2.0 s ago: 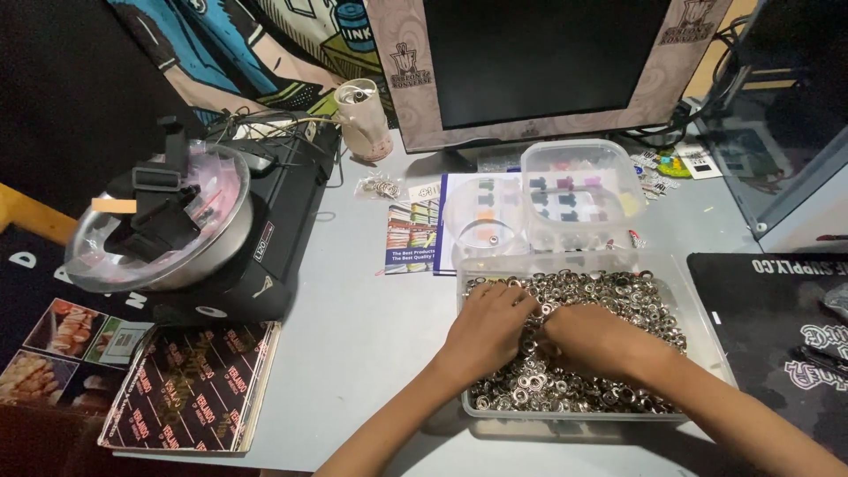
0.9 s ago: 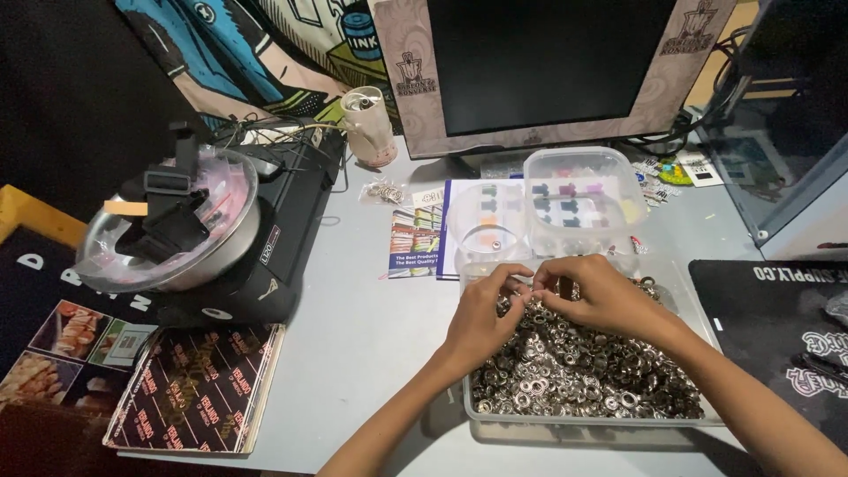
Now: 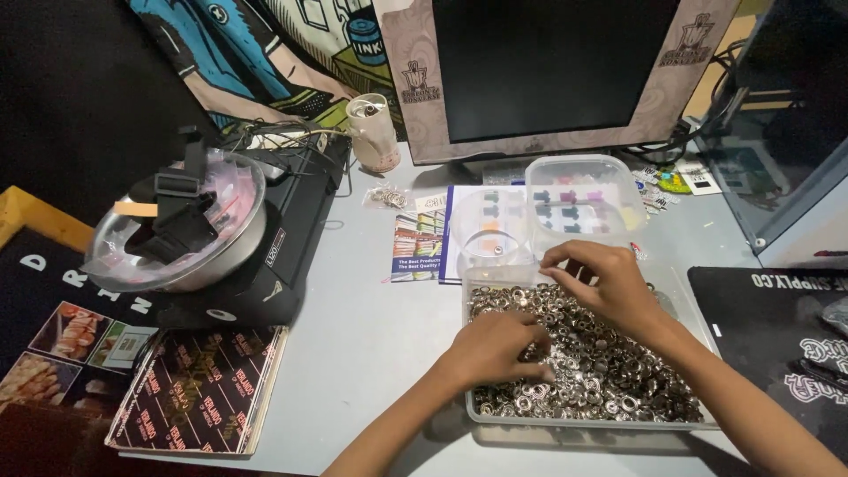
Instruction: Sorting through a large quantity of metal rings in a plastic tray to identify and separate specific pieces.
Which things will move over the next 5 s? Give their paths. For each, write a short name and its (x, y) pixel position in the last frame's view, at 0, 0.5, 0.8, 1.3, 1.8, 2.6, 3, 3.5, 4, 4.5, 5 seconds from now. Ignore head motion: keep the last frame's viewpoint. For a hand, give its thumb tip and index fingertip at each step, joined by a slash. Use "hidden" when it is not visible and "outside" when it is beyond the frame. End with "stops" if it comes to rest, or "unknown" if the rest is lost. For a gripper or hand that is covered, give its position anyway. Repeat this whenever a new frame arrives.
small silver metal ring: hidden hidden hidden hidden hidden hidden hidden hidden (535, 308) (531, 305) (541, 271)
left hand: (550, 374)/(543, 352) (536, 370)/(537, 353) (523, 356)/(535, 349) (493, 329)/(522, 298) (493, 332)/(523, 301) (497, 334)/(522, 298) (498, 335)/(523, 298) (495, 332)/(523, 298) (519, 318)/(528, 299) (525, 315)/(523, 305) (525, 331)/(524, 313)
right hand: (552, 270)/(545, 264) (534, 273)/(510, 248) (542, 282)/(522, 268) (565, 304)/(548, 298) (569, 346)/(560, 344) (574, 340)/(555, 340) (561, 350)/(543, 348) (570, 356)/(559, 352) (546, 318)/(530, 313) (538, 305)/(529, 300) (548, 276)/(539, 269)

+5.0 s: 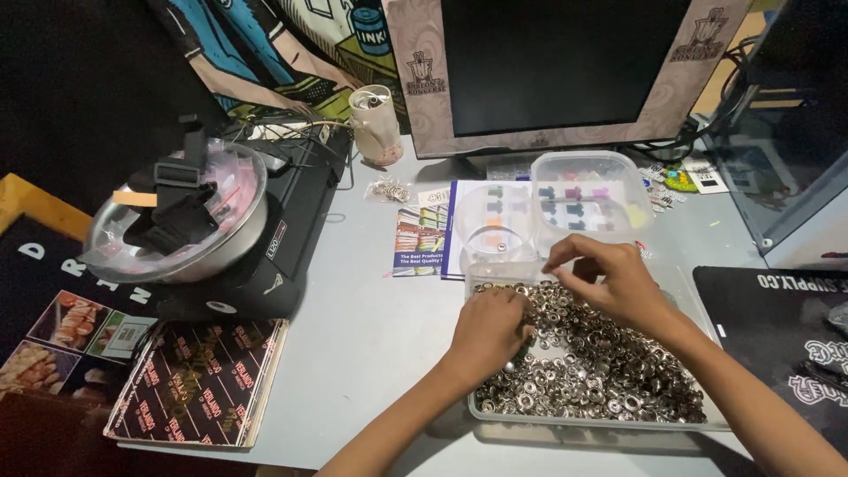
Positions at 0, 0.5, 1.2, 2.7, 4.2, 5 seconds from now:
left hand: (528, 329)/(528, 311) (510, 337)/(535, 317) (506, 324)/(534, 303) (528, 352)/(550, 341) (540, 345)/(555, 336) (506, 331)/(531, 328)
right hand: (554, 274)/(545, 267) (531, 266)/(517, 229) (554, 266)/(545, 258) (570, 359)/(566, 345) (593, 229)/(593, 214) (619, 324)/(639, 299)

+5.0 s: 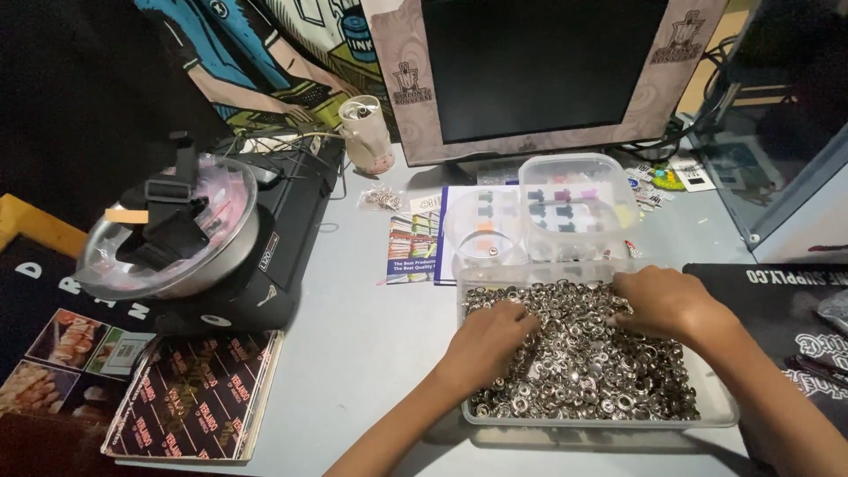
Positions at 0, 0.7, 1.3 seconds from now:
left hand: (499, 334)/(524, 330) (526, 330)/(546, 288) (520, 337)/(534, 316)
right hand: (611, 323)/(630, 298) (544, 313)/(531, 298) (552, 305)/(537, 295)

